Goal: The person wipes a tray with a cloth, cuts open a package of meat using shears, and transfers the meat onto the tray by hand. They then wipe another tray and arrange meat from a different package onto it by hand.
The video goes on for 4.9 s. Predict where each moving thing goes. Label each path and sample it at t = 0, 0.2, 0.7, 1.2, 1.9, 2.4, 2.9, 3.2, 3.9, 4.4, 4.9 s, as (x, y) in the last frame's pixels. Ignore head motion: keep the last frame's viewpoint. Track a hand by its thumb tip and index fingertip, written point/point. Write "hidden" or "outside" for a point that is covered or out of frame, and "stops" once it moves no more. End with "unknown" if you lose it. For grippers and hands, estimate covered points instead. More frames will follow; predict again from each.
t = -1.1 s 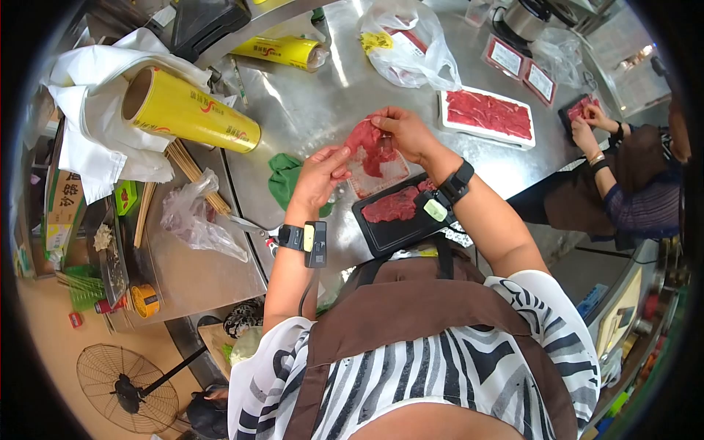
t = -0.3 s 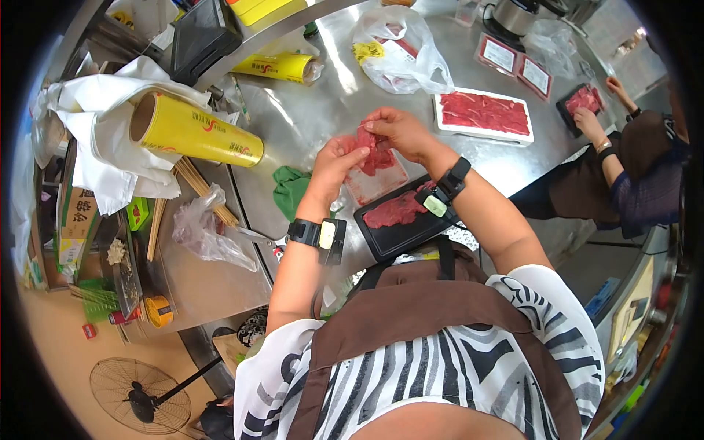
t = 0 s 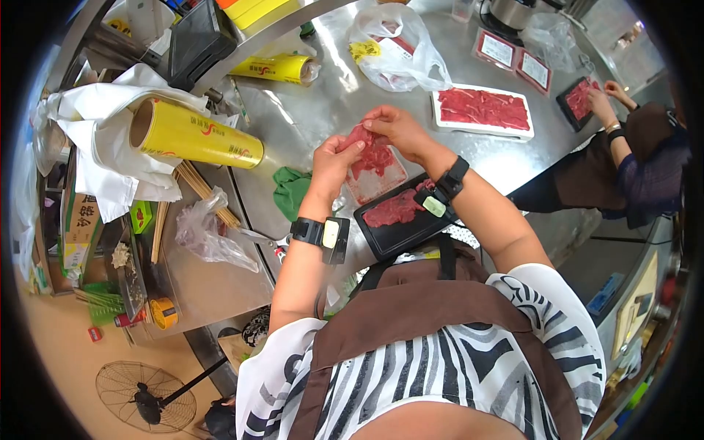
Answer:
broad slice of raw red meat: (357, 140) (349, 145) (337, 138) (318, 136) (353, 154) (382, 179) (388, 188) (392, 216) (392, 222) (391, 225) (397, 224)
left hand: (364, 145)/(359, 144) (353, 139)/(349, 139) (329, 128)/(324, 130) (307, 130)/(302, 132) (338, 143)/(342, 141) (366, 181)/(364, 167) (368, 197)/(370, 189) (377, 240)/(382, 238) (381, 248)/(385, 244) (382, 249)/(382, 246) (381, 244)/(380, 232)
right hand: (365, 123)/(363, 121) (367, 143)/(365, 137) (365, 160)/(362, 156) (379, 156)/(374, 153) (357, 145)/(351, 140) (394, 172)/(391, 169) (407, 183)/(402, 180) (421, 224)/(414, 223) (416, 235)/(415, 230) (421, 241)/(407, 235) (399, 199)/(390, 189)

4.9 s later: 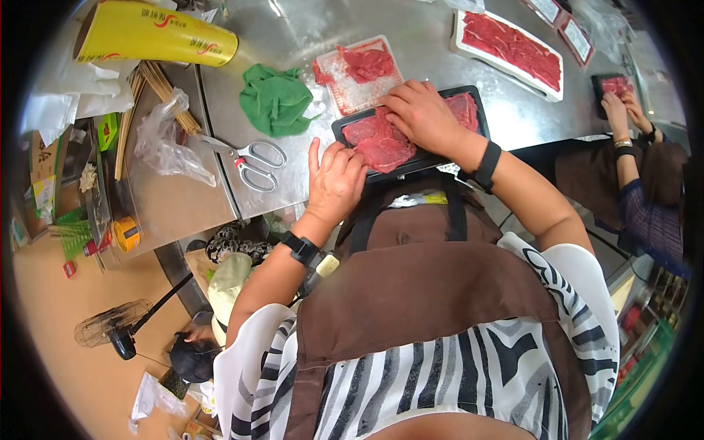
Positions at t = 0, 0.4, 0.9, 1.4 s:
left hand: (361, 169)/(362, 154) (377, 186)/(383, 164) (374, 193)/(380, 164) (367, 197)/(372, 173)

